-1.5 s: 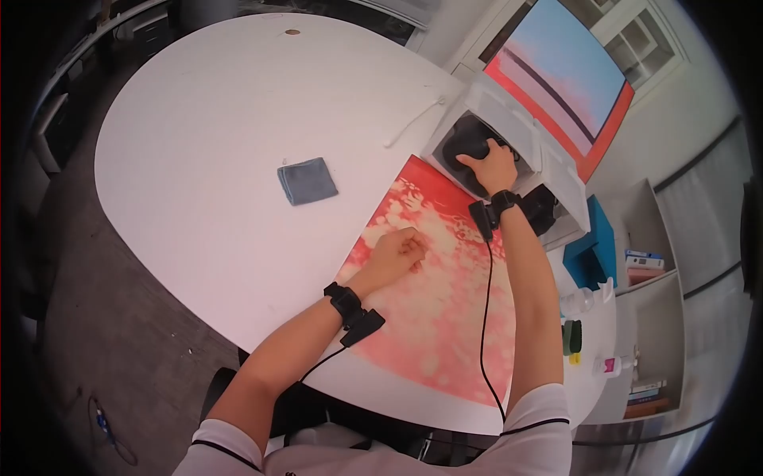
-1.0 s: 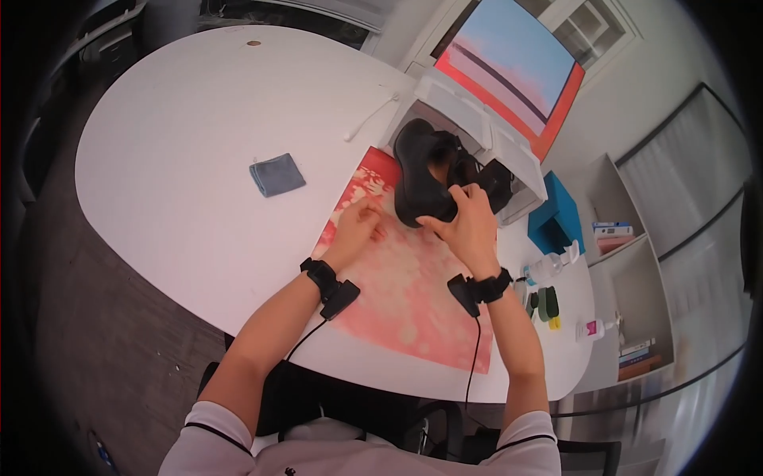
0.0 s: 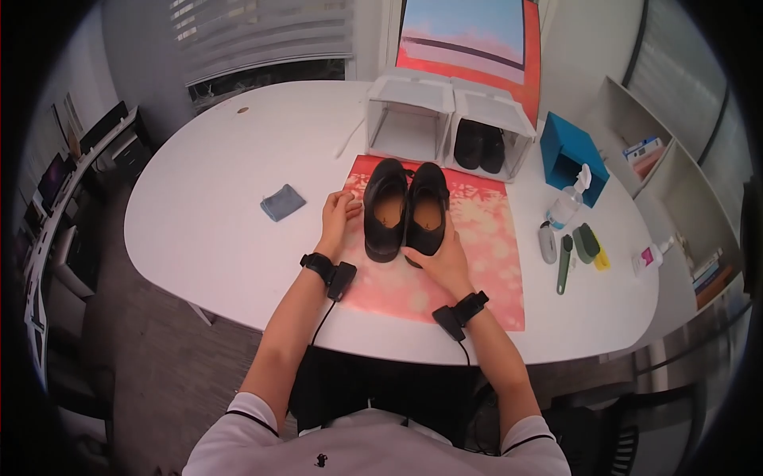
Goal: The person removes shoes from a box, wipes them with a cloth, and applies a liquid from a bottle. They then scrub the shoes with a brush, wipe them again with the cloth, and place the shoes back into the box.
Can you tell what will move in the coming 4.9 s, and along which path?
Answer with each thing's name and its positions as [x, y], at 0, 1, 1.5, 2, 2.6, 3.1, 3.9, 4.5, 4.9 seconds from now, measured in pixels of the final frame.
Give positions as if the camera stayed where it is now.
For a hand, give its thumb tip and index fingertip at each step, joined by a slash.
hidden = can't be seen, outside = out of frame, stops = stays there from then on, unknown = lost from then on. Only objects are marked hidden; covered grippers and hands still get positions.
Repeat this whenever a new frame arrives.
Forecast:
black leather lace-up shoe: [385, 208] [373, 195] [367, 199] [376, 199] [397, 218] [378, 205] [375, 197] [360, 193] [361, 191]
black leather lace-up shoe: [427, 209] [442, 210] [447, 211] [473, 203] [473, 206] [483, 206] [487, 207] [479, 204] [478, 205]
left hand: [348, 194]/[350, 193] [366, 225]/[358, 178] [343, 193]/[337, 186] [358, 201]/[353, 183] [374, 228]/[363, 205] [336, 197]/[322, 188] [390, 225]/[381, 214] [350, 196]/[358, 190] [347, 196]/[358, 193]
right hand: [406, 252]/[448, 210] [459, 223]/[475, 212] [478, 219]/[489, 214] [476, 236]/[497, 201] [472, 232]/[510, 212] [498, 240]/[520, 214] [474, 221]/[477, 225] [484, 214]/[480, 220] [485, 216]/[483, 225]

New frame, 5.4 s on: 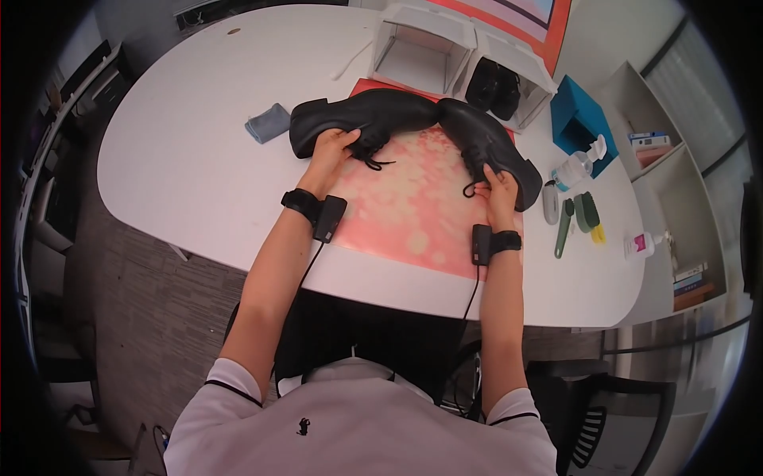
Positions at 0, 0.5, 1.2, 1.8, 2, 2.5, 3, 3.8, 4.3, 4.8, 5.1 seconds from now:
folded blue-gray cloth: [268, 123] [268, 123] [268, 123] [268, 123] [268, 123] [253, 109] [417, 171] [399, 104] [402, 99] [393, 100] [417, 107]
left hand: [356, 128]/[363, 126] [354, 129]/[359, 131] [357, 136]/[357, 142] [347, 121]/[353, 123] [343, 117]/[356, 116] [361, 148]/[362, 137] [347, 124]/[354, 124] [351, 124]/[359, 126] stops
right hand: [485, 164]/[484, 167] [509, 165]/[502, 182] [372, 153]/[394, 138] [392, 133]/[404, 125] [307, 109]/[311, 96] [264, 104]/[263, 99] [422, 182]/[420, 160] [386, 127]/[386, 99] [398, 122]/[394, 94] [391, 121]/[387, 95] [405, 128]/[408, 101]

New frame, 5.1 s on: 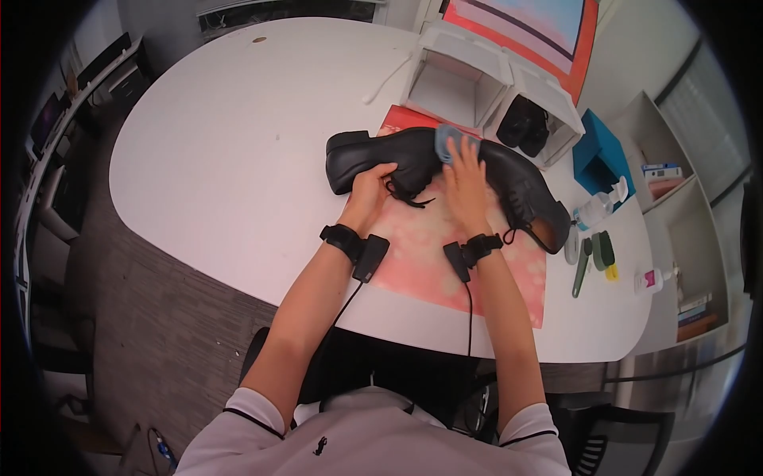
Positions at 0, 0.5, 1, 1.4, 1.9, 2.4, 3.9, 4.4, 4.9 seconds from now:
folded blue-gray cloth: [457, 145] [420, 136] [390, 143] [346, 152] [363, 139] [364, 152] [471, 174] [447, 141] [465, 145]
right hand: [445, 167]/[449, 139] [423, 160]/[420, 133] [390, 168]/[384, 141] [342, 177]/[334, 159] [358, 159]/[347, 142] [368, 174]/[352, 158] [464, 194]/[462, 173] [441, 161]/[440, 136] [457, 165]/[461, 141]

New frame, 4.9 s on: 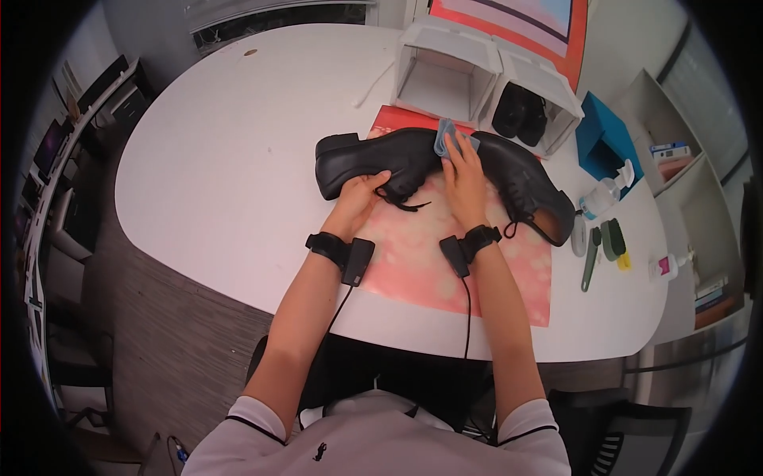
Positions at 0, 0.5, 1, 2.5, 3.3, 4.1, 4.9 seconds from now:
black leather lace-up shoe: [386, 162] [391, 159] [390, 162] [381, 179] [391, 184] stops
folded blue-gray cloth: [453, 139] [472, 157] [463, 150] [425, 169] [471, 200] [440, 180] [458, 177]
right hand: [446, 161]/[448, 136] [472, 167]/[475, 148] [461, 160]/[464, 144] [426, 182]/[422, 162] [477, 220]/[474, 203] [448, 203]/[444, 192] [462, 196]/[468, 186]

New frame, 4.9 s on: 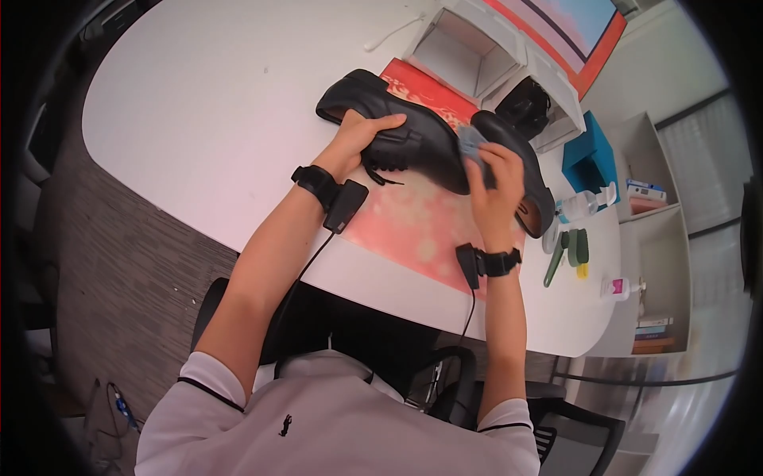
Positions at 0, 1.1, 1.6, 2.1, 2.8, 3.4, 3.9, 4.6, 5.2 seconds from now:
black leather lace-up shoe: [395, 131] [393, 130] [399, 130] [391, 125] [395, 128] [409, 137] [394, 132] [403, 137] [418, 146]
folded blue-gray cloth: [472, 145] [457, 144] [474, 198] [435, 146] [405, 124] [334, 107] [382, 109] [375, 101] [345, 91]
left hand: [404, 117]/[400, 114] [405, 118]/[400, 111] [404, 118]/[399, 116] [405, 129]/[402, 108] [415, 161]/[417, 134] [388, 151]/[386, 134] [415, 158]/[418, 134] [414, 155]/[413, 128] [408, 150]/[408, 123]
right hand: [470, 164]/[481, 157] [459, 166]/[456, 151] [473, 213]/[471, 204] [433, 135]/[435, 118] [409, 133]/[410, 103] [330, 127]/[324, 127] [390, 122]/[374, 102] [381, 117]/[365, 103] [356, 92]/[354, 92]

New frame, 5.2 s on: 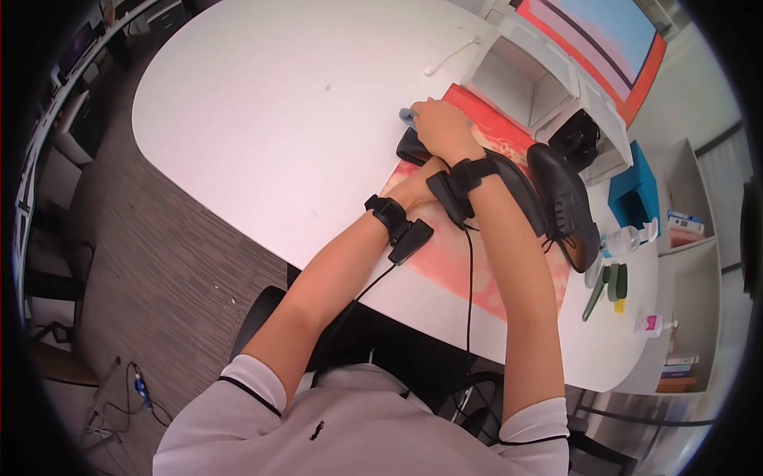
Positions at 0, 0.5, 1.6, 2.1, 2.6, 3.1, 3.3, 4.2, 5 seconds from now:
black leather lace-up shoe: [479, 178] [463, 169] [469, 167] [475, 172] [471, 170] [471, 173] [472, 173] [477, 172] [492, 159]
folded blue-gray cloth: [410, 118] [465, 147] [519, 202] [485, 173] [519, 209] [484, 193] [501, 216] [529, 228] [543, 207]
left hand: [470, 183]/[470, 155] [479, 190]/[481, 166] [468, 184]/[473, 172] [455, 136]/[465, 158] [458, 134]/[448, 169] [458, 140]/[456, 166] [455, 140]/[452, 168] [461, 133]/[457, 165] [426, 119]/[432, 119]
right hand: [421, 120]/[418, 119] [469, 163]/[460, 141] [511, 227]/[503, 207] [478, 200]/[466, 177] [517, 230]/[507, 210] [484, 219]/[467, 202] [501, 237]/[486, 222] [535, 247]/[528, 228] [538, 197]/[531, 193]

